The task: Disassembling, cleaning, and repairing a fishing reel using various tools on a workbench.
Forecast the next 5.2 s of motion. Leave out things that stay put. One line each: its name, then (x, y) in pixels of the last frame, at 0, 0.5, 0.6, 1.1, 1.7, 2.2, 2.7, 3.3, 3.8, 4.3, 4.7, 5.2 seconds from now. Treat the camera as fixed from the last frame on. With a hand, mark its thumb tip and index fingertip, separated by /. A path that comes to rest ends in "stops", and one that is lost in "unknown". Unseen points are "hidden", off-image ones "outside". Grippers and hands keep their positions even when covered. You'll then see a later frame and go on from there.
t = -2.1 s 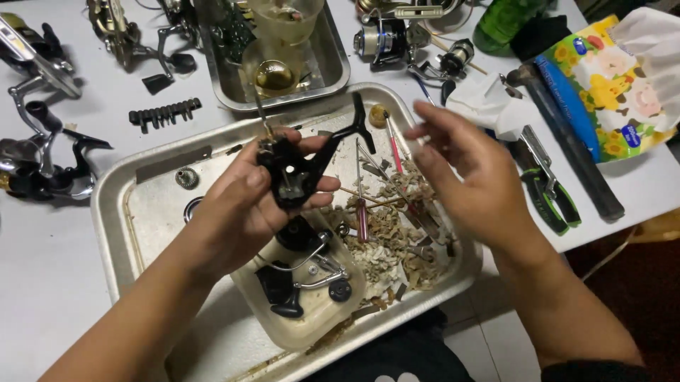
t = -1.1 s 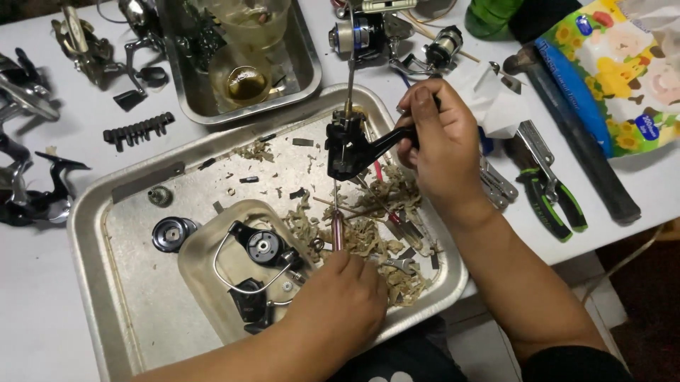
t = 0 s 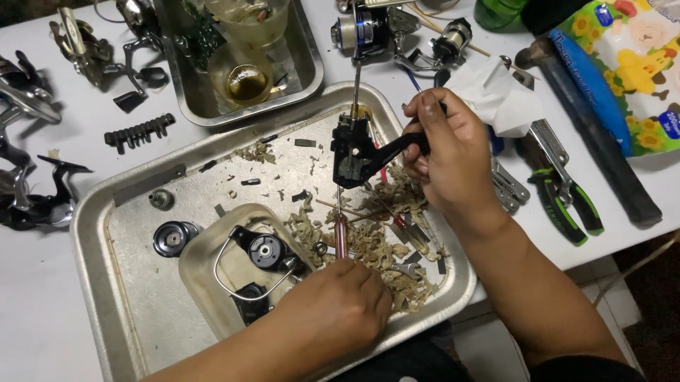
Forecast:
black fishing reel body: (357, 155) (357, 159) (350, 164) (240, 227) (174, 200) (171, 208) (164, 184) (148, 178) (151, 179) (159, 180) (159, 186) (148, 176)
long red-handled screwdriver: (394, 215) (394, 215) (394, 215) (394, 215) (387, 201) (412, 183) (355, 211) (294, 205) (293, 206) (292, 208) (288, 210) (284, 201)
left hand: (391, 300)/(370, 303) (378, 301)/(383, 269) (326, 270)/(341, 247) (178, 246)/(273, 171) (150, 185)/(194, 149) (153, 192)/(196, 158) (131, 211)/(218, 158) (119, 195)/(202, 159) (129, 199)/(202, 161) (147, 195)/(205, 162) (153, 205)/(208, 161) (140, 199)/(199, 149)
right hand: (424, 95)/(411, 115) (419, 98)/(406, 112) (410, 98)/(400, 109) (185, 122)/(177, 100) (371, 228)/(380, 208) (420, 208)/(415, 184) (361, 248)/(354, 219) (300, 225)/(283, 207) (298, 228)/(279, 205) (303, 235)/(278, 212) (304, 237)/(270, 212) (299, 221)/(277, 204)

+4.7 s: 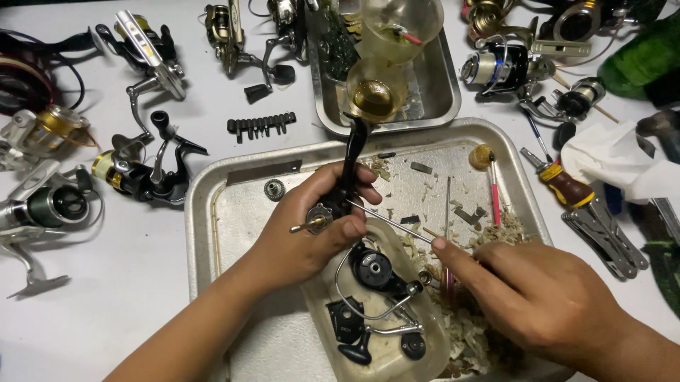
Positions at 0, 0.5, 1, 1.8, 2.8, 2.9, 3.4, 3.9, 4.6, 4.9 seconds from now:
black fishing reel body: (340, 197) (337, 186) (311, 173) (338, 124) (333, 130) stops
long red-handled screwdriver: (425, 239) (428, 230) (486, 259) (461, 256) stops
pink-handled brush: (495, 201) (495, 201) (495, 201) (492, 194) (535, 136) (533, 137) (533, 135) (544, 135) (560, 128) (586, 132)
left hand: (361, 222)/(373, 178) (358, 214)/(369, 165) (264, 159)/(322, 135) (303, 99)/(356, 96) (291, 105)/(356, 106) (293, 103)/(356, 104) (297, 98)/(357, 106) (298, 98)/(355, 105) (297, 97)/(357, 104) (295, 95)/(360, 101)
right hand: (466, 276)/(441, 244) (466, 259)/(445, 237) (502, 297)/(495, 265) (501, 213)/(494, 210) (523, 138)/(526, 136) (519, 142)/(521, 136) (516, 138)/(521, 133) (528, 138)/(532, 129) (544, 128)/(555, 119) (581, 133)/(598, 124)

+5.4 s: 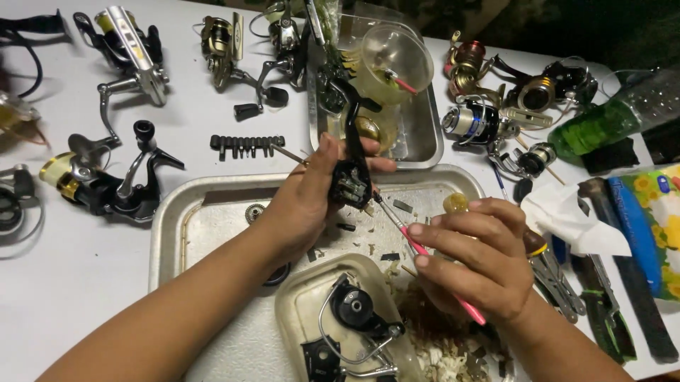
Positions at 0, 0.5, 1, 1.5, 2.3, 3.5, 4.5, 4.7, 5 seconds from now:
black fishing reel body: (352, 178) (358, 185) (361, 191) (364, 191) (366, 190) (368, 197) (370, 201) (372, 203) (374, 205)
pink-handled brush: (427, 258) (419, 252) (418, 254) (419, 255) (420, 252) (436, 240) (442, 243) stops
left hand: (329, 136)/(381, 150) (345, 149)/(386, 160) (352, 158)/(393, 166) (359, 164)/(394, 167) (372, 177)/(394, 168) (376, 180)/(398, 173) (375, 180)/(403, 181) (377, 182)/(404, 184) (375, 183)/(406, 186)
right hand: (421, 264)/(421, 259) (415, 255)/(413, 254) (415, 256)/(410, 254) (409, 257)/(413, 255) (413, 258)/(410, 251) (425, 235)/(433, 235) (435, 238)/(442, 243) stops

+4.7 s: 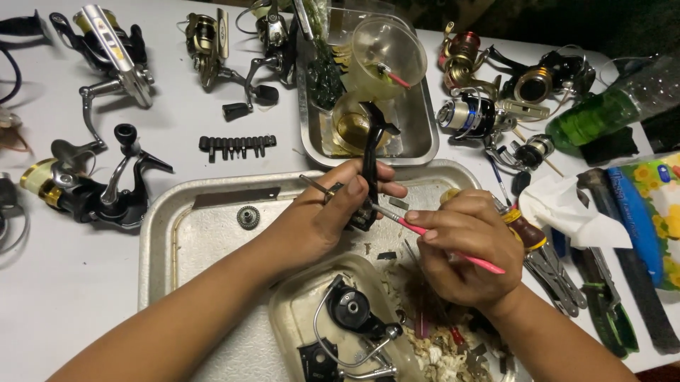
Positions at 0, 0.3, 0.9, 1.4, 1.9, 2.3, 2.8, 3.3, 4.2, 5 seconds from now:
black fishing reel body: (363, 199) (366, 202) (369, 206) (370, 210) (369, 210) (369, 210) (369, 211) (365, 214) (382, 225) (371, 209)
pink-handled brush: (435, 238) (440, 238) (442, 239) (445, 246) (447, 249) (448, 248) (456, 251) (468, 253) (438, 268) (557, 186)
left hand: (367, 178)/(398, 179) (364, 179)/(399, 181) (369, 185)/(401, 186) (374, 191)/(403, 190) (372, 191)/(403, 189) (369, 188)/(402, 190) (363, 186)/(401, 192) (333, 169)/(401, 197) (374, 216)/(412, 212) (347, 197)/(397, 193)
right hand: (426, 234)/(431, 238) (431, 236)/(434, 237) (430, 238)/(439, 238) (431, 243)/(438, 245) (432, 247)/(444, 250) (434, 247)/(441, 247) (442, 250)/(456, 250) (454, 257)/(467, 250) (426, 265)/(430, 262) (544, 183)/(551, 174)

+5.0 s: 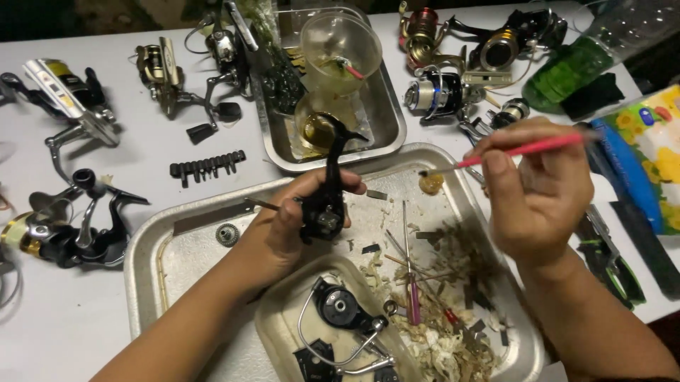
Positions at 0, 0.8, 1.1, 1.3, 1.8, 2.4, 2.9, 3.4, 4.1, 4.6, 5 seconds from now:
black fishing reel body: (324, 207) (322, 204) (320, 207) (320, 205) (319, 211) (324, 217) (332, 226) (329, 220) (318, 210) (317, 209) (308, 199)
pink-handled brush: (508, 152) (464, 157) (465, 154) (511, 151) (394, 225) (388, 237) (385, 232) (398, 233) (400, 230) (403, 226) (589, 177)
left hand: (285, 202)/(357, 185) (279, 200)/(350, 181) (276, 196)/(348, 179) (270, 189)/(352, 178) (265, 195)/(357, 184) (274, 206)/(363, 191) (298, 222)/(370, 200) (286, 207)/(367, 193) (261, 189)/(354, 179) (258, 185)/(353, 174) (240, 184)/(336, 166)
right hand: (495, 151)/(501, 141) (446, 166)/(450, 164) (450, 163)/(453, 156) (496, 153)/(499, 143) (371, 231)/(380, 219) (368, 232)/(370, 227) (365, 235)/(364, 221) (377, 236)/(382, 225) (378, 233)/(381, 224) (382, 231)/(385, 226) (575, 175)/(590, 177)

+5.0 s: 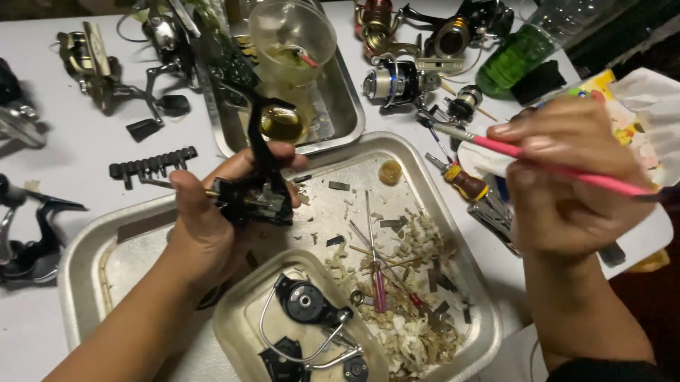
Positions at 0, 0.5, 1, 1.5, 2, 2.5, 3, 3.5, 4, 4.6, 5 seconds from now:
black fishing reel body: (258, 193) (255, 191) (256, 192) (255, 192) (248, 195) (230, 164) (89, 256) (45, 324) outside outside outside
pink-handled brush: (531, 157) (425, 210) (426, 211) (410, 207) (419, 227) (419, 227) (419, 227) (419, 227) hidden hidden hidden
small round metal gear: (180, 236) (180, 236) (180, 236) (180, 236) (180, 236) (180, 236) (180, 236) (180, 236) (180, 236) (178, 235) (186, 222)
left hand: (173, 180)/(290, 158) (172, 182)/(285, 154) (174, 182)/(285, 154) (176, 181)/(287, 154) (169, 181)/(287, 153) (157, 157)/(260, 143) outside/(131, 158) outside/(110, 229) outside/(15, 207) outside/(38, 207) outside/(48, 215)
right hand: (517, 155)/(531, 156) (420, 227)/(418, 216) (416, 235)/(417, 217) (415, 219)/(405, 216) (425, 215)/(417, 210) (358, 268)/(350, 260) (366, 257)/(348, 252) (294, 246)/(279, 235) (174, 244)/(176, 229) (180, 241)/(177, 228) (182, 234)/(183, 220)

